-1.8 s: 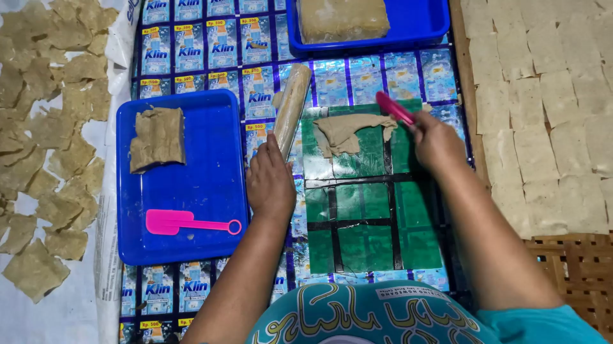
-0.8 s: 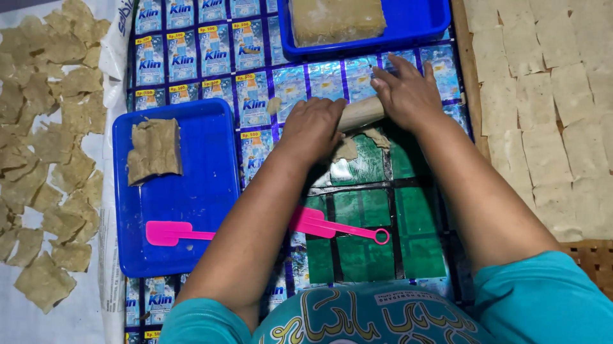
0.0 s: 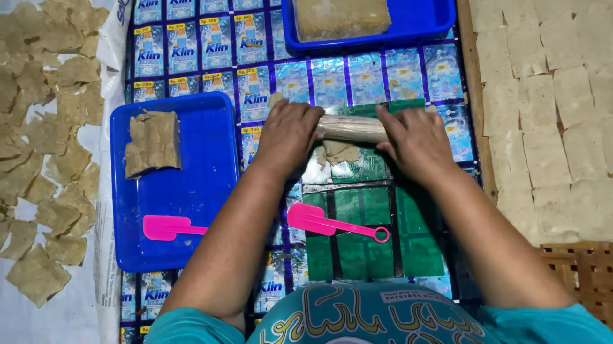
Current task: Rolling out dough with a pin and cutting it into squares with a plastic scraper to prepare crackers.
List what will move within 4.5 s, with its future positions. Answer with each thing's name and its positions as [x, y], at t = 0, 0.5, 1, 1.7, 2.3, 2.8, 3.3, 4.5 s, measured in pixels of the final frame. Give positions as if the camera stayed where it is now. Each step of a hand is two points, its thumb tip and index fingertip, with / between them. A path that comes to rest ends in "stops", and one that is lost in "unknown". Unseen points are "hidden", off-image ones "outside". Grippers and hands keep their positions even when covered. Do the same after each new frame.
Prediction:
wooden rolling pin: [351, 129] [350, 150] [376, 138] [347, 119] [349, 145] [346, 116] [346, 139] [344, 138]
left hand: [321, 137]/[320, 111] [343, 113]/[349, 88] [371, 93]/[359, 70] [316, 101]/[308, 71] [319, 153]/[310, 123] [312, 88]/[295, 61] [314, 128]/[307, 104] [319, 136]/[311, 109]
right hand: [379, 146]/[379, 110] [357, 172]/[384, 139] [397, 168]/[408, 144] [371, 103]/[393, 79] [370, 163]/[392, 122] [366, 77]/[378, 46] [372, 140]/[392, 106] [367, 137]/[377, 102]

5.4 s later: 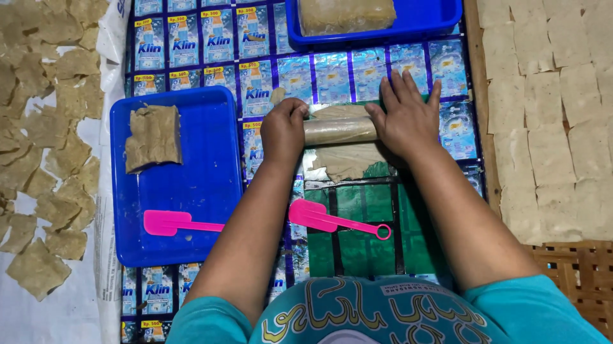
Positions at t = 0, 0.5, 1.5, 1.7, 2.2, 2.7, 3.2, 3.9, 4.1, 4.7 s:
wooden rolling pin: [356, 130] [363, 147] [272, 118] stops
pink plastic spatula: [337, 222] [337, 222] [400, 191] [395, 186] [391, 154] [432, 137] [427, 148] [361, 154] [374, 143] [422, 109]
left hand: [303, 109]/[306, 110] [325, 171]/[316, 140] [297, 171]/[293, 152] stops
right hand: [366, 107]/[383, 82] [360, 176]/[372, 144] [399, 199]/[410, 197] [392, 195]/[402, 191] [390, 162]/[400, 158] [435, 148]/[432, 133] [426, 153]/[424, 151] [352, 159]/[356, 157] [375, 156]/[373, 149] [424, 115]/[418, 109]

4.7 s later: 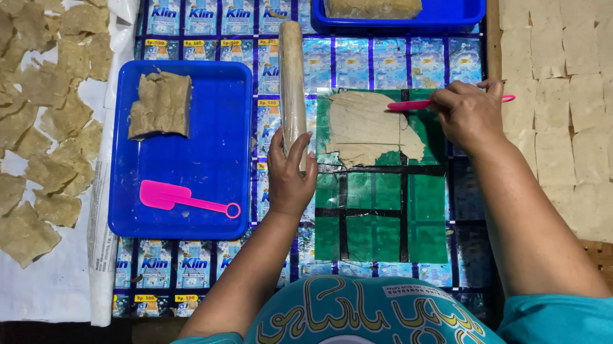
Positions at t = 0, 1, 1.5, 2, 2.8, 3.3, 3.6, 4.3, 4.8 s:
pink plastic spatula: [443, 102] [373, 163] [357, 166] [362, 133] [441, 157] [416, 176] [384, 176] [419, 176] [432, 138]
right hand: [441, 109]/[436, 102] [369, 162]/[378, 159] [356, 166]/[363, 163] [361, 131]/[368, 127] [438, 160]/[442, 159] [410, 177]/[416, 182] [381, 181]/[386, 183] [401, 182]/[407, 159] [425, 144]/[424, 139]

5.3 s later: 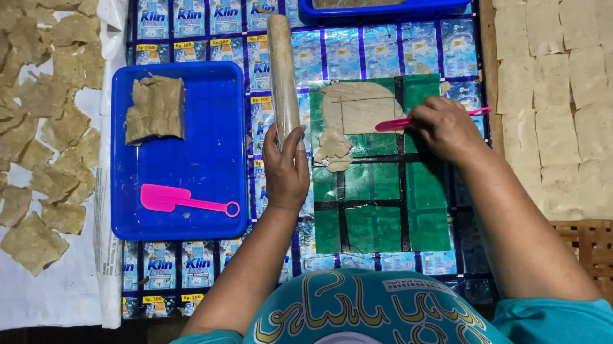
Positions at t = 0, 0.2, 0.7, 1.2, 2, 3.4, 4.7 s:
pink plastic spatula: [424, 119] [420, 122] [418, 122] [452, 137] [425, 110] [425, 160] [392, 145]
left hand: [300, 144]/[306, 126] [301, 144]/[305, 126] [301, 145]/[306, 127] [302, 146]/[304, 129] [300, 144]/[305, 126] [301, 146]/[304, 128] [376, 133]/[367, 101]
right hand: [420, 127]/[415, 121] [416, 130]/[410, 124] [414, 129]/[408, 125] [442, 138]/[441, 120] [419, 115]/[423, 99] [419, 151]/[420, 158] [387, 136]/[397, 135]

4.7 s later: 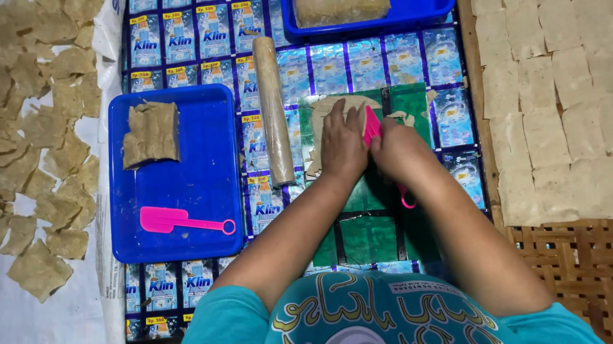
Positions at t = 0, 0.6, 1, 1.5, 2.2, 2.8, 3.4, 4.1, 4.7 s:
cut dough square: [360, 124] [326, 108] [363, 139] [447, 185] outside outside outside outside hidden
left hand: [364, 138]/[354, 107] [323, 101]/[323, 94] [344, 129]/[354, 124] [429, 163]/[438, 167] [434, 204]/[435, 175] [437, 204]/[436, 176] [438, 204]/[433, 176] [353, 175]/[347, 148] [310, 169]/[292, 148]
right hand: [375, 140]/[385, 138] [385, 148]/[390, 134] [392, 148]/[388, 139] [475, 188]/[477, 182] outside outside [610, 163]/outside [390, 165]/[397, 156] [412, 152]/[386, 150]

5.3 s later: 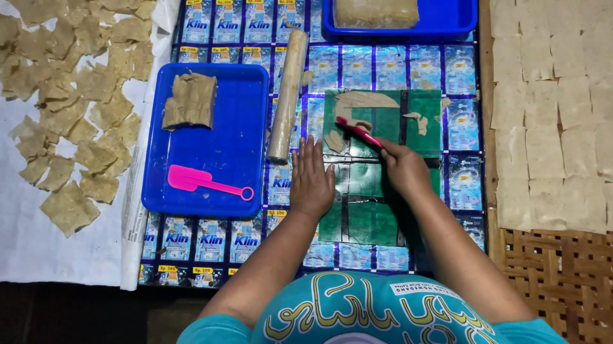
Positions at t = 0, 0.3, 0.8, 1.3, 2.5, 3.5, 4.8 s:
wooden rolling pin: [287, 97] [287, 97] [287, 97] [287, 97] [287, 97] [310, 90] [369, 105]
pink plastic spatula: [374, 141] [394, 141] [379, 134] [408, 121] [404, 107] [352, 174] [355, 186]
flattened piece of tan dough: [355, 108] [361, 103] [371, 104] [364, 99] [369, 91] [385, 85] [385, 85]
left hand: [332, 165]/[319, 142] [332, 166]/[319, 142] [331, 166]/[318, 142] [332, 167]/[319, 143] [332, 167]/[320, 142] [299, 139]/[286, 104] [345, 88]/[334, 64]
right hand: [385, 156]/[374, 142] [402, 158]/[399, 152] [383, 145]/[389, 144] [417, 121]/[419, 124] [421, 133]/[395, 109] [361, 190]/[351, 177] [397, 81]/[409, 59]

